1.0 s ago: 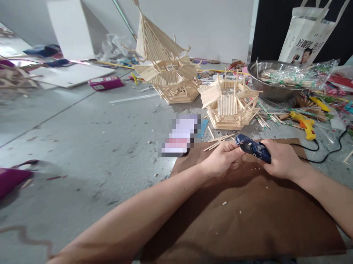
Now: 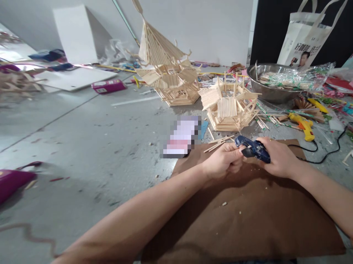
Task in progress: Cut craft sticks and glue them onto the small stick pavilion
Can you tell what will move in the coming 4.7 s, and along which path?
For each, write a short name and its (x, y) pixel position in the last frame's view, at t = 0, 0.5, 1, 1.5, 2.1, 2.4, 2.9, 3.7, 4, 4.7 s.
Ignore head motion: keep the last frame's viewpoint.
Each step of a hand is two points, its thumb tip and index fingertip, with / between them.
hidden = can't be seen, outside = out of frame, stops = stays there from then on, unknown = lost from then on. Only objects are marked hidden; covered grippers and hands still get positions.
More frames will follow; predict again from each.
blue ratchet cutter: (255, 149) (255, 149) (255, 150) (254, 149) (254, 148) (254, 145) (263, 136) (259, 145) (258, 146) (257, 148)
short wooden craft stick: (243, 149) (243, 149) (242, 149) (242, 148) (240, 148) (239, 143) (222, 129) (215, 115) stops
left hand: (248, 151)/(237, 159) (247, 154)/(235, 158) (248, 153)/(238, 159) (248, 152)/(237, 160) (247, 151)/(242, 159) (248, 145)/(243, 154) (228, 128)/(229, 129) (218, 116)/(214, 124) (219, 115)/(220, 123) (218, 116)/(221, 123)
right hand: (259, 160)/(254, 143) (260, 159)/(256, 144) (258, 159)/(256, 144) (258, 159)/(256, 143) (260, 159)/(258, 148) (260, 156)/(260, 148) (267, 146)/(268, 135) (266, 152)/(263, 141) (266, 154)/(263, 142) (265, 155)/(262, 143)

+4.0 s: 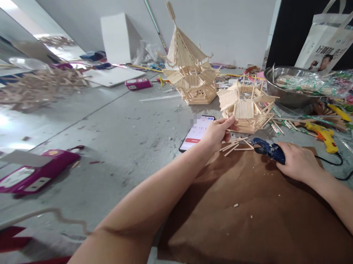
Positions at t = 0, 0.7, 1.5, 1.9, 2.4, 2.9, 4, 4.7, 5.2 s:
blue ratchet cutter: (271, 150) (270, 152) (273, 149) (278, 142) (294, 135) (280, 156) (275, 160) stops
short wooden craft stick: (232, 116) (232, 117) (233, 118) (259, 139) (260, 174) (261, 180) (267, 185) (270, 185) (269, 164)
left hand: (236, 116)/(236, 124) (235, 117)/(237, 124) (237, 121)/(235, 127) (256, 146)/(254, 154) (252, 176)/(248, 177) (253, 182)/(250, 179) (258, 186)/(254, 185) (261, 186)/(254, 185) (266, 169)/(262, 174)
right hand: (279, 159)/(277, 147) (278, 160)/(276, 147) (279, 158)/(276, 144) (280, 153)/(278, 137) (290, 145)/(289, 134) (280, 165)/(282, 150) (269, 169)/(270, 148) (271, 163)/(267, 158) (275, 163)/(269, 161)

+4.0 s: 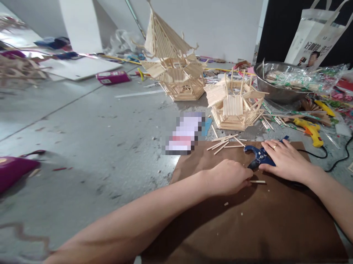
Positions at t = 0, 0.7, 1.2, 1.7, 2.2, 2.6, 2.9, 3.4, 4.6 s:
short wooden craft stick: (257, 182) (260, 182) (258, 161) (257, 163) (231, 122) (222, 115) (221, 112) (222, 111) (258, 156)
left hand: (248, 184)/(244, 183) (251, 183)/(245, 183) (256, 167)/(252, 171) (256, 170)/(254, 170) (233, 129)/(234, 136) (224, 118)/(226, 121) (223, 115)/(223, 120) (225, 113)/(223, 121) (257, 163)/(256, 167)
right hand: (259, 166)/(260, 145) (260, 161)/(257, 156) (264, 160)/(259, 159) (262, 161)/(257, 161) (264, 160)/(257, 152) (261, 162)/(255, 161) (261, 163)/(255, 162) (260, 163)/(254, 163) (260, 158)/(255, 157)

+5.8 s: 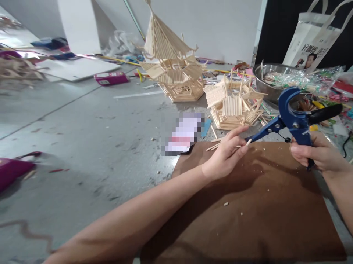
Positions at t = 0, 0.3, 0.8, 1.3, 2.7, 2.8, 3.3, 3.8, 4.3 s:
blue ratchet cutter: (295, 125) (288, 124) (306, 125) (300, 122) (260, 146) (260, 146) (259, 146) (264, 137) (266, 139)
short wooden craft stick: (248, 144) (248, 141) (256, 151) hidden (241, 142) (241, 142) (241, 144) (245, 140) (222, 119)
left hand: (247, 148)/(246, 152) (246, 147)/(244, 152) (253, 154)/(253, 159) unknown
right hand: (289, 148)/(298, 154) (280, 143)/(275, 141) (298, 148)/(284, 121) (300, 140)/(282, 125) (267, 158)/(262, 140) (267, 158)/(262, 140) (267, 159)/(262, 145) (270, 151)/(269, 136) (269, 151)/(267, 133)

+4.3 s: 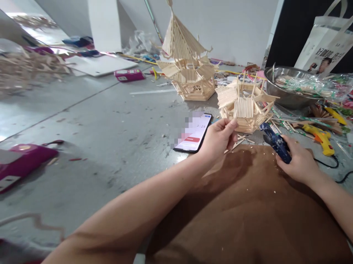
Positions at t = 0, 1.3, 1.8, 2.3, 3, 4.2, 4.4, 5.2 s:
blue ratchet cutter: (276, 143) (269, 150) (269, 150) (273, 144) (269, 148) (268, 149) (267, 150) (271, 147)
short wooden craft stick: (234, 120) (232, 111) (232, 111) (252, 136) (256, 144) (252, 147) (252, 148) (231, 113)
left hand: (238, 120)/(237, 129) (234, 114)/(233, 117) (233, 112)/(233, 117) (250, 142)/(250, 144) (250, 149)/(255, 149) (252, 149)/(253, 156) (255, 149)/(254, 154) (235, 114)/(232, 124)
right hand: (278, 156)/(277, 138) (275, 162)/(270, 143) (275, 162)/(269, 142) (277, 157)/(275, 136) (275, 161)/(271, 140) (275, 163)/(272, 147) (275, 163)/(271, 151) (277, 159)/(274, 141)

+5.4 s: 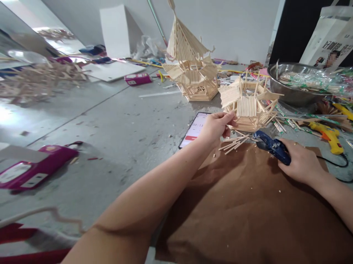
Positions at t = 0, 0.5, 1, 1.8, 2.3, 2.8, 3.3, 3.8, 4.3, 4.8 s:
blue ratchet cutter: (274, 147) (273, 149) (280, 142) (273, 147) (272, 147) (272, 148) (271, 149) (270, 147) (275, 142) (278, 143)
short wooden craft stick: (234, 111) (235, 111) (243, 121) (257, 143) (257, 144) (257, 145) (259, 148) (261, 146) (260, 145) (234, 115)
left hand: (236, 112)/(235, 120) (238, 112)/(237, 121) (245, 125)/(243, 133) (263, 152)/(261, 159) (263, 154)/(259, 161) (263, 154)/(259, 161) (262, 153)/(257, 161) (264, 151)/(259, 161) (263, 150)/(258, 160) (240, 119)/(231, 126)
right hand: (281, 159)/(277, 141) (280, 159)/(276, 142) (281, 155)/(281, 137) (277, 161)/(277, 140) (278, 161)/(277, 141) (278, 161)/(276, 141) (277, 163)/(275, 149) (277, 161)/(274, 151) (280, 156)/(278, 138) (284, 151)/(284, 137)

